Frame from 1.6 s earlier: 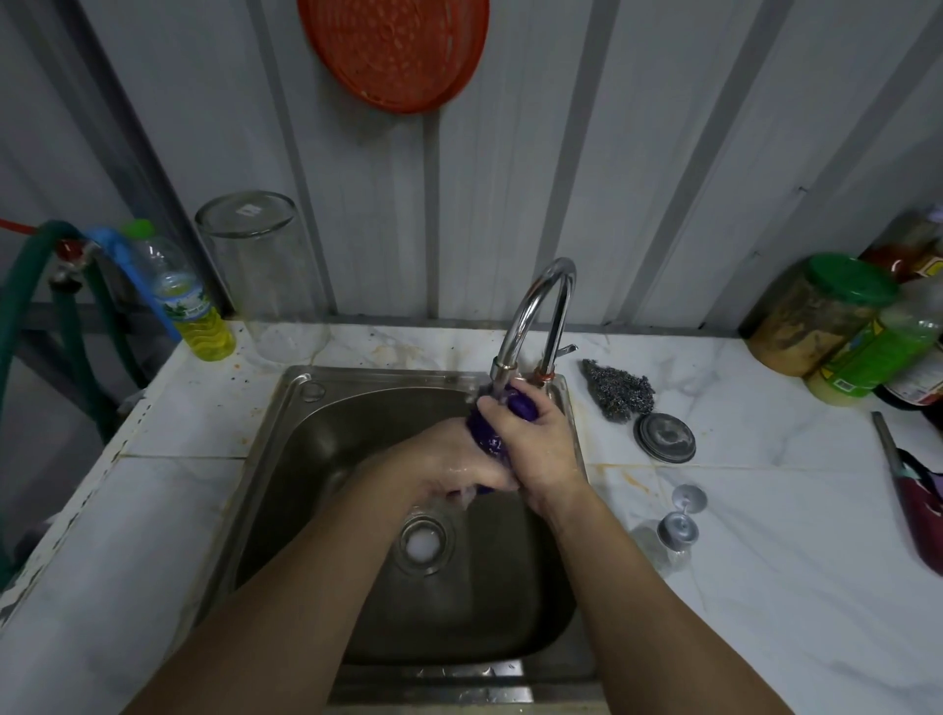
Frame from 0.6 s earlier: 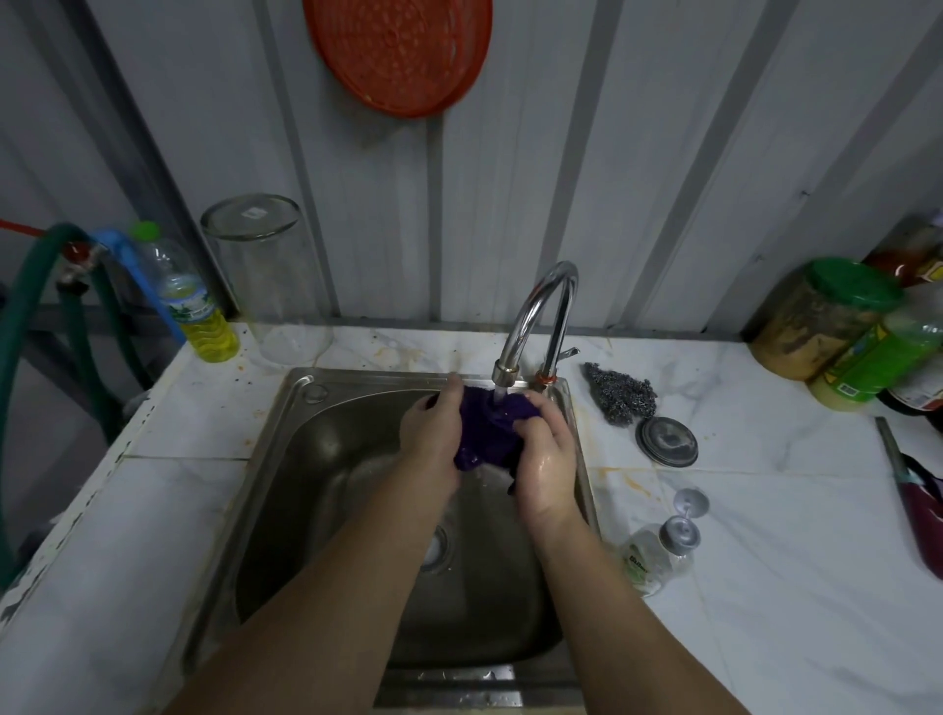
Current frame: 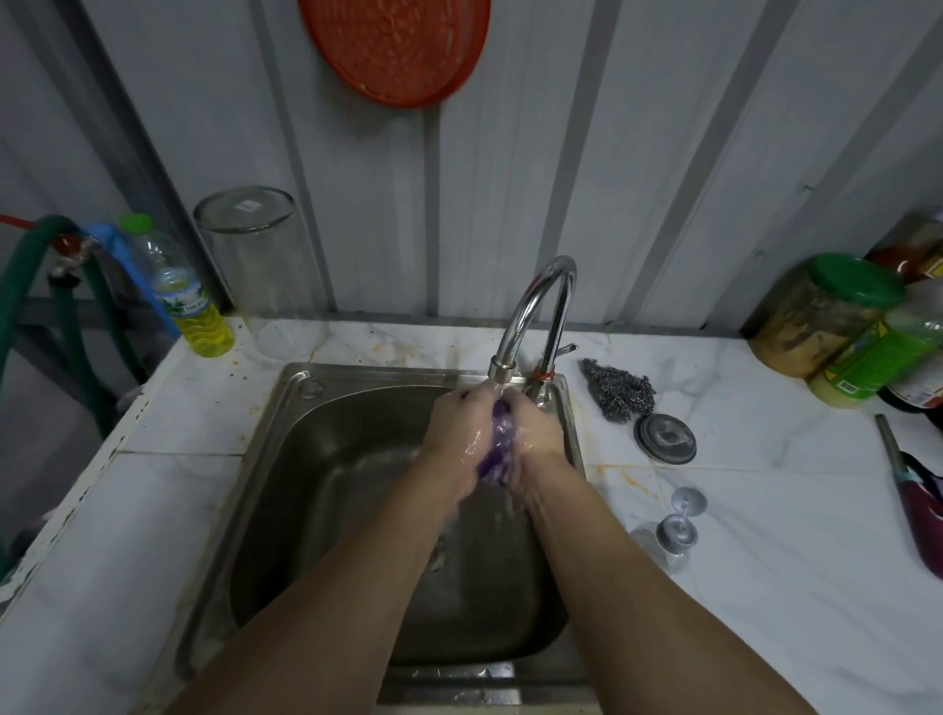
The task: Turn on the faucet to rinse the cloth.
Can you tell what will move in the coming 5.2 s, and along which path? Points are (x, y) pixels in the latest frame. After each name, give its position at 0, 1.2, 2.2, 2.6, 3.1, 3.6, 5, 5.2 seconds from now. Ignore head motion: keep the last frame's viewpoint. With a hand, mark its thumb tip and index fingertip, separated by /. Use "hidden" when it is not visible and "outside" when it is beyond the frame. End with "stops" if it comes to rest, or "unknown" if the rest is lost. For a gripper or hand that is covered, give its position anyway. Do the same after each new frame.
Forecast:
purple cloth: (498, 442) (501, 416) (481, 439) (495, 439) (485, 446) (504, 432) (497, 451) (494, 433)
left hand: (489, 388)/(509, 400) (493, 385)/(495, 379) (474, 390)/(492, 393) (512, 486)/(508, 464) (519, 427)/(521, 464) (517, 465)/(506, 463) (480, 380)/(511, 399) (464, 368)/(492, 388)
right hand: (497, 392)/(485, 405) (518, 385)/(513, 379) (510, 376)/(504, 380) (513, 372)/(507, 388) (491, 390)/(484, 380) (492, 398)/(499, 388) (509, 372)/(502, 385) (524, 381)/(511, 397)

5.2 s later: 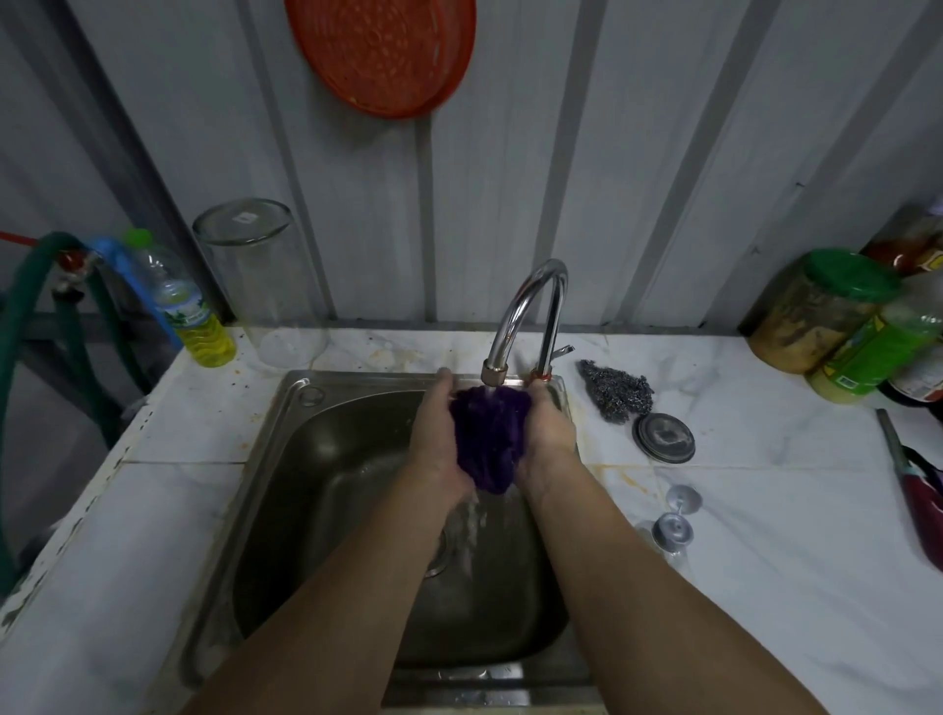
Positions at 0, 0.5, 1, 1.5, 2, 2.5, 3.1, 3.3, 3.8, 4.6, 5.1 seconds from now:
purple cloth: (491, 435) (479, 437) (488, 446) (489, 418) (491, 414) (505, 426) (480, 435) (488, 443) (511, 413) (490, 420) (484, 467)
left hand: (459, 372)/(488, 391) (467, 373)/(475, 394) (494, 389)/(515, 400) (464, 373)/(474, 396) (489, 394)/(504, 408) (487, 402)/(491, 390) (460, 396)/(471, 388) (470, 386)/(496, 409) (480, 393)/(502, 405) (478, 404)/(494, 416) (491, 408)/(514, 412)
right hand: (520, 383)/(508, 399) (484, 423)/(483, 414) (487, 381)/(482, 400) (480, 423)/(495, 400) (485, 393)/(480, 407) (513, 398)/(514, 387) (502, 440)/(503, 429) (519, 447)/(519, 411) (488, 392)/(490, 424) (466, 417)/(479, 389) (494, 395)/(482, 406)

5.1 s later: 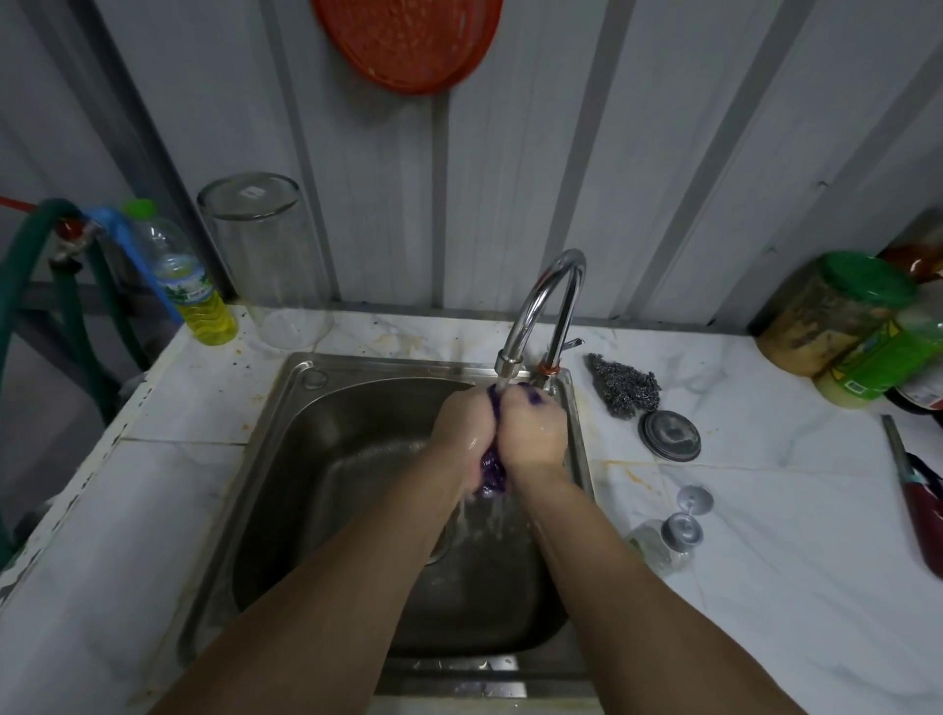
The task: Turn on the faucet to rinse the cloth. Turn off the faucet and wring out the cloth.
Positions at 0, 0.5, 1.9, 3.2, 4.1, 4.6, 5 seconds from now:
purple cloth: (492, 460) (504, 432) (521, 390) (491, 441) (517, 419) (514, 421) (485, 428)
left hand: (501, 400)/(524, 405) (481, 381)/(504, 391) (506, 386)/(524, 396) (485, 393)/(508, 411) (505, 393)/(511, 388) (504, 393)/(507, 388) (476, 386)/(465, 389)
right hand: (504, 387)/(492, 398) (526, 406)/(519, 387) (490, 374)/(486, 396) (508, 370)/(485, 395) (594, 342)/(594, 345) (570, 307)/(553, 329) (596, 325)/(589, 334)

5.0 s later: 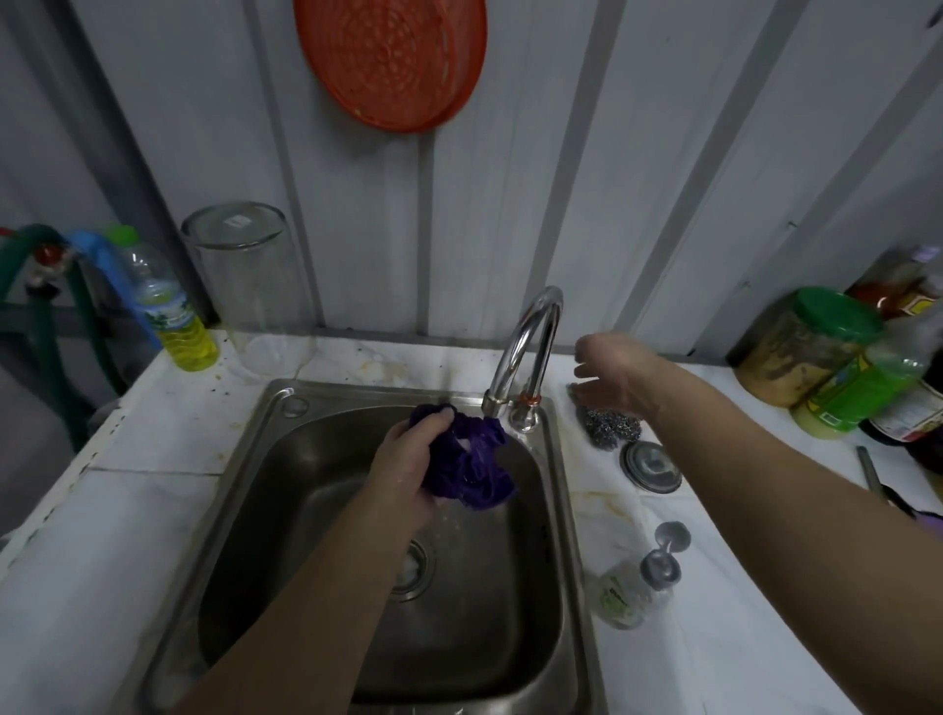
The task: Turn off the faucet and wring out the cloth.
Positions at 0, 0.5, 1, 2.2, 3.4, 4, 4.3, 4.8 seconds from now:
purple cloth: (466, 460) (452, 472) (437, 501) (416, 508) (431, 497) (426, 529) (426, 527) (403, 519)
left hand: (457, 418)/(446, 419) (408, 424)/(445, 435) (470, 532)/(478, 530) (445, 484)/(454, 512) (427, 439)/(440, 466) (401, 425)/(419, 470) (406, 433)/(429, 482) (418, 444)/(414, 414)
right hand: (577, 357)/(570, 365) (509, 462)/(437, 485) (422, 456)/(425, 456) (440, 421)/(404, 434) (475, 443)/(461, 447) (430, 499)/(411, 491) (436, 487)/(416, 490) (445, 498)/(450, 521)

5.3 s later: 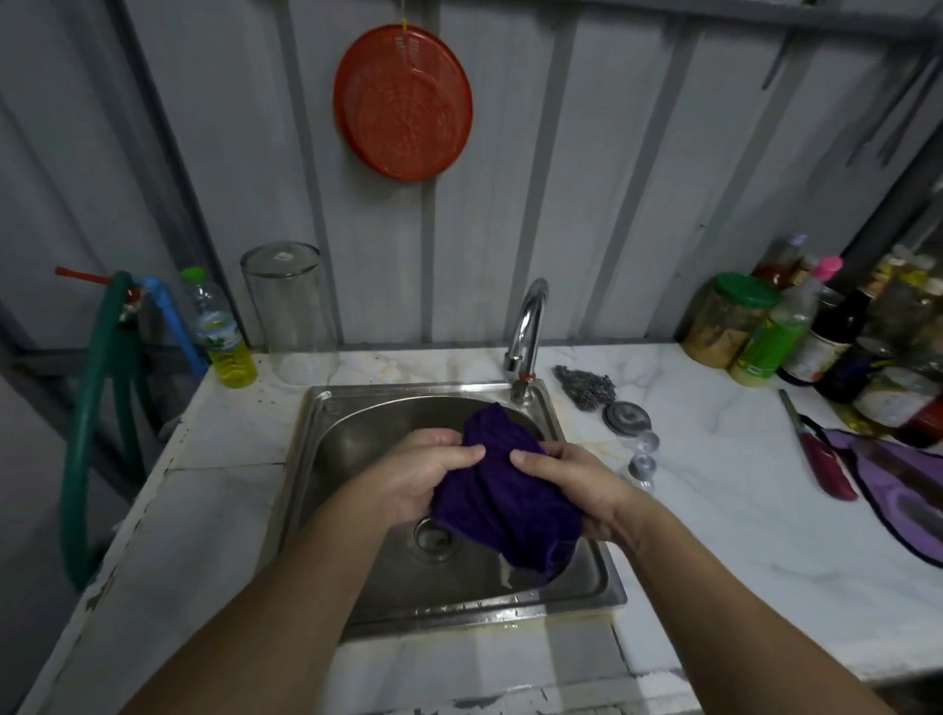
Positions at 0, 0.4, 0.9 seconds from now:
purple cloth: (504, 494) (573, 553) (597, 581)
left hand: (486, 455)/(488, 452) (541, 514)/(540, 506) (562, 543)/(550, 533)
right hand: (507, 460)/(496, 464) (610, 546)/(609, 529) (628, 562)/(632, 559)

